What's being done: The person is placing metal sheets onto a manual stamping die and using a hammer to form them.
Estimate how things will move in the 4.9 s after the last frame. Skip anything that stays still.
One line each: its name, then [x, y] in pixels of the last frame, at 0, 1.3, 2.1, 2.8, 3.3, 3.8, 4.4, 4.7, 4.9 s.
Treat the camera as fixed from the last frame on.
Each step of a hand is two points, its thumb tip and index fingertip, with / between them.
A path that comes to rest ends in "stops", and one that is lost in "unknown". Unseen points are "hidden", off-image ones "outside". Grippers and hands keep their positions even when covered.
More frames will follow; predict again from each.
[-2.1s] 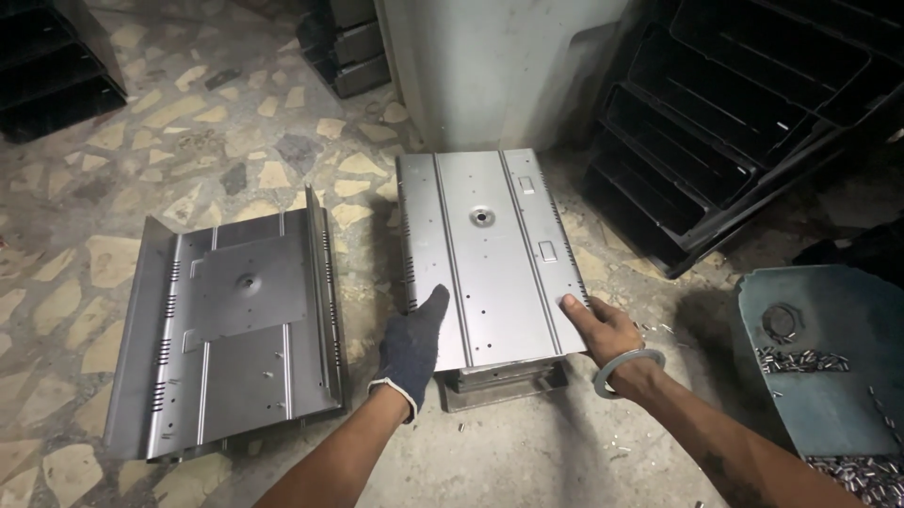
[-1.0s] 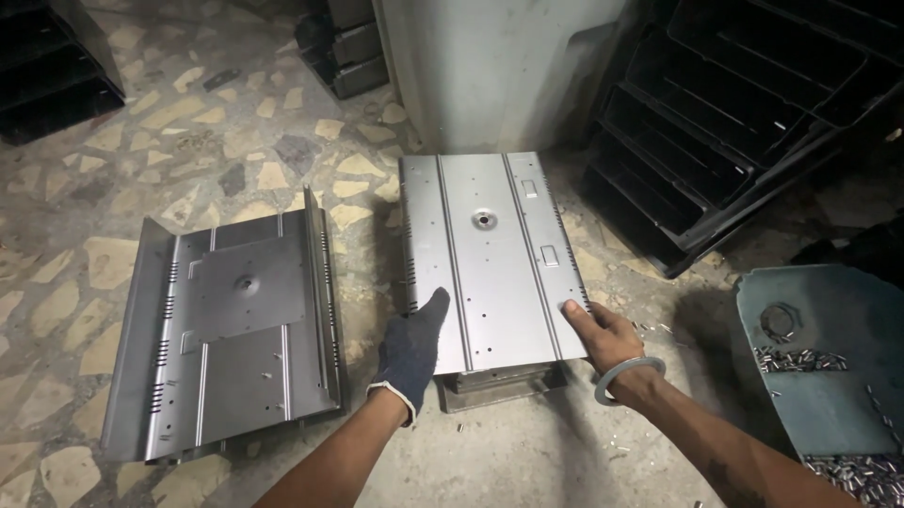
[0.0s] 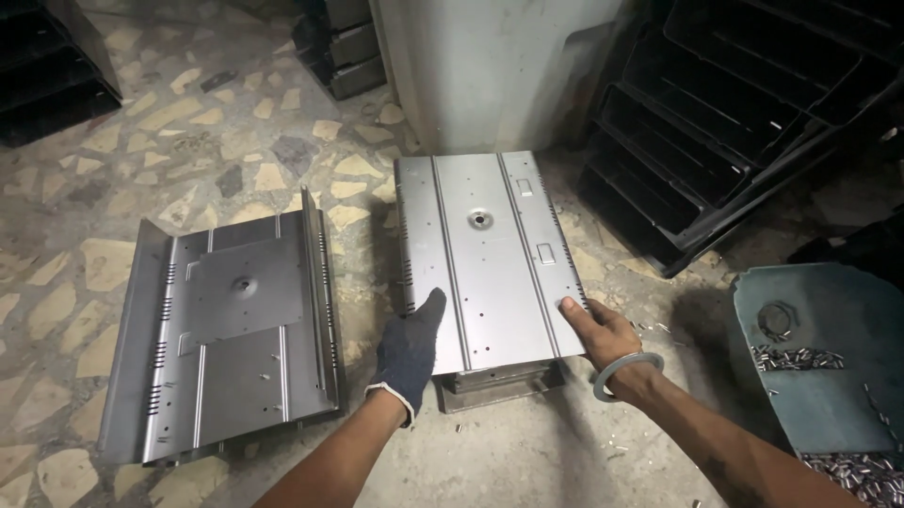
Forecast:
hammer with dark handle: hidden [617, 263] [526, 367] [553, 306] [552, 315] [553, 313] [534, 343] [534, 337] [528, 350]
left hand: [435, 310]/[434, 301] [431, 286]/[418, 315] [433, 292]/[421, 300] [433, 293]/[427, 300] [434, 307]/[417, 303] [431, 289]/[419, 306] [435, 284]/[408, 310] [434, 296]/[418, 299] [430, 316]/[431, 296]
right hand: [567, 303]/[588, 308] [600, 303]/[604, 318] [537, 398]/[557, 393] [545, 365]/[579, 364] [538, 381]/[563, 369] [537, 366]/[569, 349] [540, 387]/[569, 379] [543, 383]/[567, 369] [541, 387]/[565, 382]

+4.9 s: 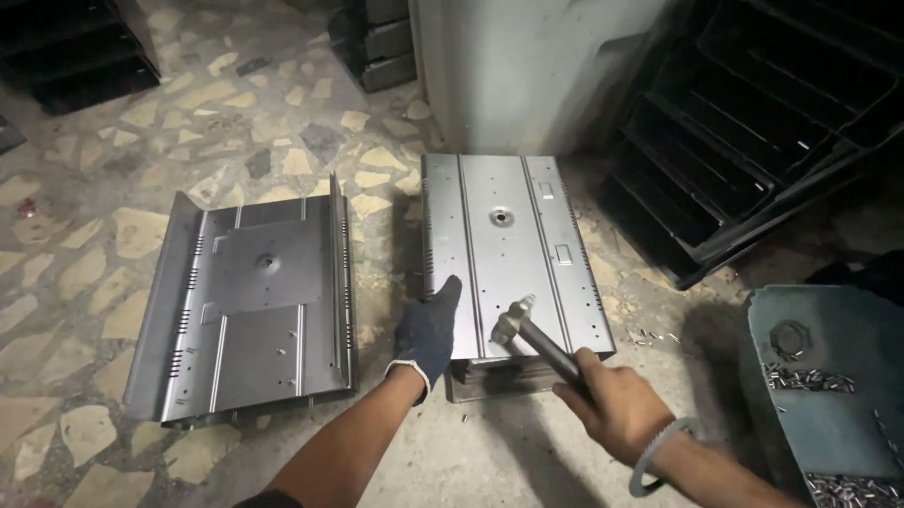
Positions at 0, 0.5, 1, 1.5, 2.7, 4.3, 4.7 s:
hammer with dark handle: [548, 350] [545, 304] [541, 309] [534, 310] [557, 264] [668, 346] [691, 381]
left hand: [451, 309]/[452, 289] [459, 287]/[443, 289] [458, 298]/[443, 294] [457, 286]/[438, 296] [455, 281]/[428, 300] [454, 280]/[455, 303] [459, 279]/[461, 309]
right hand: [559, 387]/[583, 385] [542, 329]/[560, 325] [541, 324]/[549, 288] [534, 335]/[541, 291] [549, 316]/[558, 268] [674, 371]/[675, 341] [852, 379]/[861, 365]

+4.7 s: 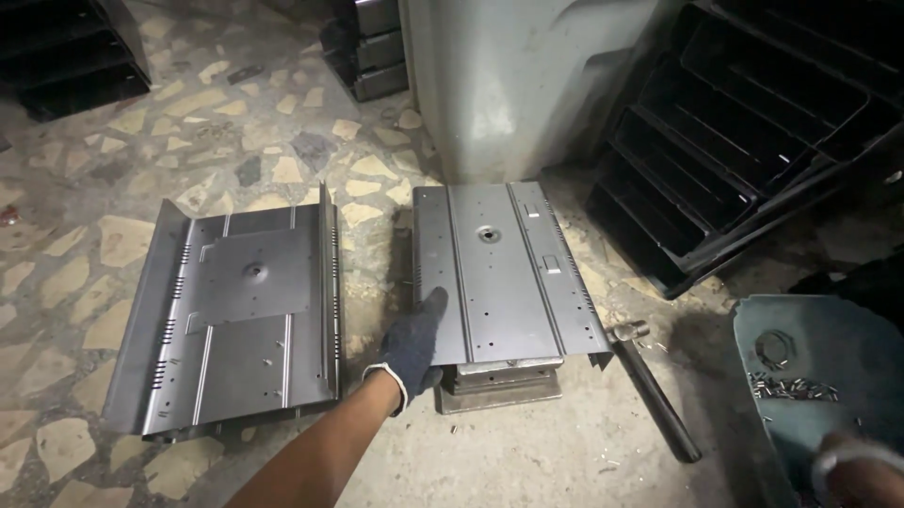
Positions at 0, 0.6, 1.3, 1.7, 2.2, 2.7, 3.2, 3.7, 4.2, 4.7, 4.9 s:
gray ribbed metal sheet with bent sides: [500, 271] [496, 266] [501, 224] [499, 231] [487, 269] stops
left hand: [442, 289]/[446, 319] [441, 290]/[449, 313] [408, 220]/[426, 225] [415, 234]/[428, 247] [433, 290]/[438, 312] [451, 303]/[445, 321] [455, 313]/[449, 328] [454, 315]/[441, 329] stops
right hand: [826, 378]/[834, 365] [870, 444]/[875, 435] [516, 347]/[513, 340] [479, 332]/[481, 317] [592, 274]/[589, 293] [573, 293]/[584, 308] [568, 311]/[586, 315] stops

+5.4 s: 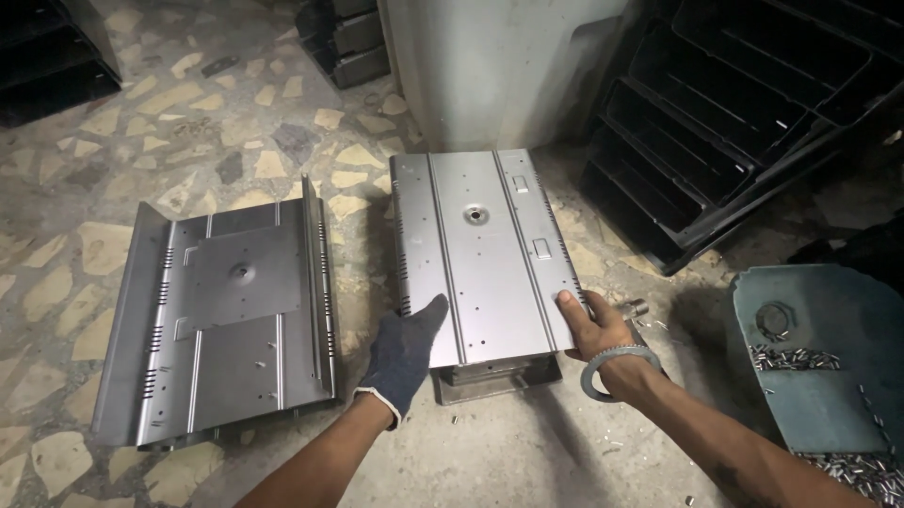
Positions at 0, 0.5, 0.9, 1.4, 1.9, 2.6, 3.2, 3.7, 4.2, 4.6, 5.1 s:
gray ribbed metal sheet with bent sides: [483, 254] [482, 254] [483, 256] [482, 253] [483, 251] [483, 252] [485, 245] [485, 253] [485, 260] [490, 255] [479, 219]
hammer with dark handle: [636, 312] [636, 312] [636, 312] [638, 322] [641, 331] [505, 307] [498, 307] [508, 352] [652, 348] [677, 372] [677, 372]
left hand: [443, 301]/[431, 319] [440, 307]/[436, 314] [442, 303]/[434, 318] [433, 316]/[436, 304] [428, 321]/[439, 299] [432, 294]/[411, 318] [420, 292]/[419, 303] [420, 300]/[413, 306] [422, 288]/[409, 293] [525, 335]/[497, 279] [460, 251]/[459, 254]
right hand: [564, 295]/[583, 298] [566, 292]/[576, 297] [566, 294]/[581, 298] [610, 309]/[622, 307] [627, 349]/[649, 355] [529, 347]/[554, 361] [542, 349]/[565, 368] [554, 382]/[573, 380] [661, 378]/[685, 372] [622, 428]/[615, 394] [595, 473]/[585, 419]

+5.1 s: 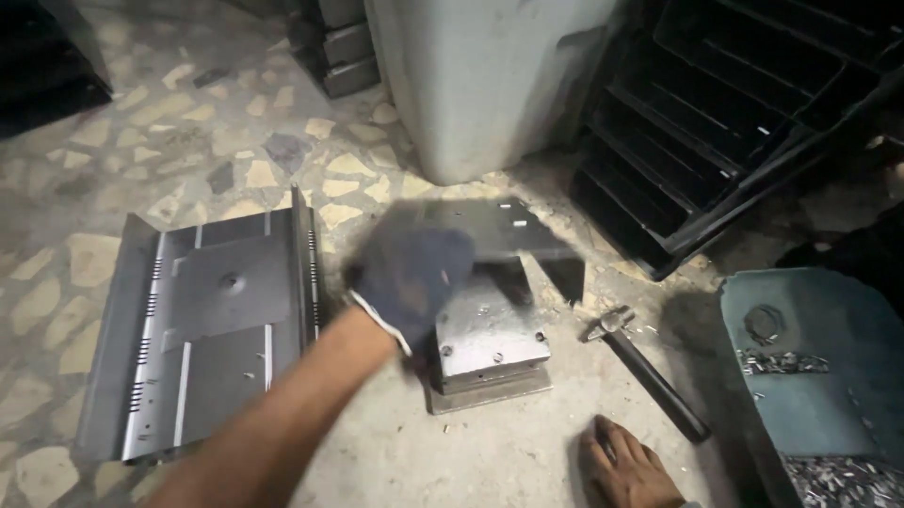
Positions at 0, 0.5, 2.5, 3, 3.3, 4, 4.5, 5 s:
gray ribbed metal sheet with bent sides: [477, 237] [279, 201] [221, 331] stops
left hand: [460, 269]/[459, 271] [213, 288]/[231, 230] [378, 324]/[375, 309] [498, 366]/[458, 307] [513, 374]/[454, 304] [506, 391]/[479, 298] [519, 387]/[451, 302] [507, 392]/[454, 306]
right hand: [602, 492]/[591, 437] [610, 479]/[600, 442] outside/[903, 416] [686, 376]/[693, 402] [562, 319]/[556, 328] [546, 345]/[553, 340] [557, 355]/[558, 336] [557, 348]/[553, 341]

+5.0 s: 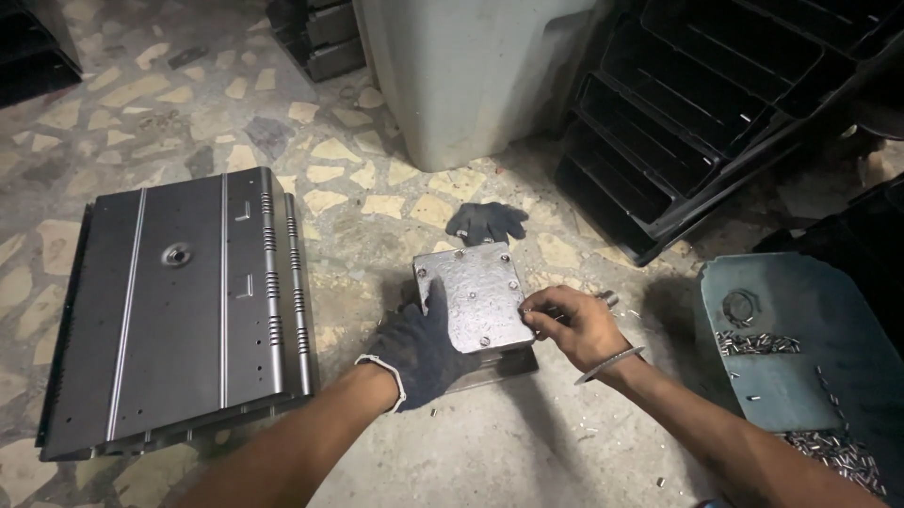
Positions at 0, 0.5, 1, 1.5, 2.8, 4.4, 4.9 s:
right hand: [528, 320]/[524, 313] [527, 321]/[526, 307] [554, 262]/[553, 253] [518, 282]/[517, 273] [512, 273]/[513, 261] unknown

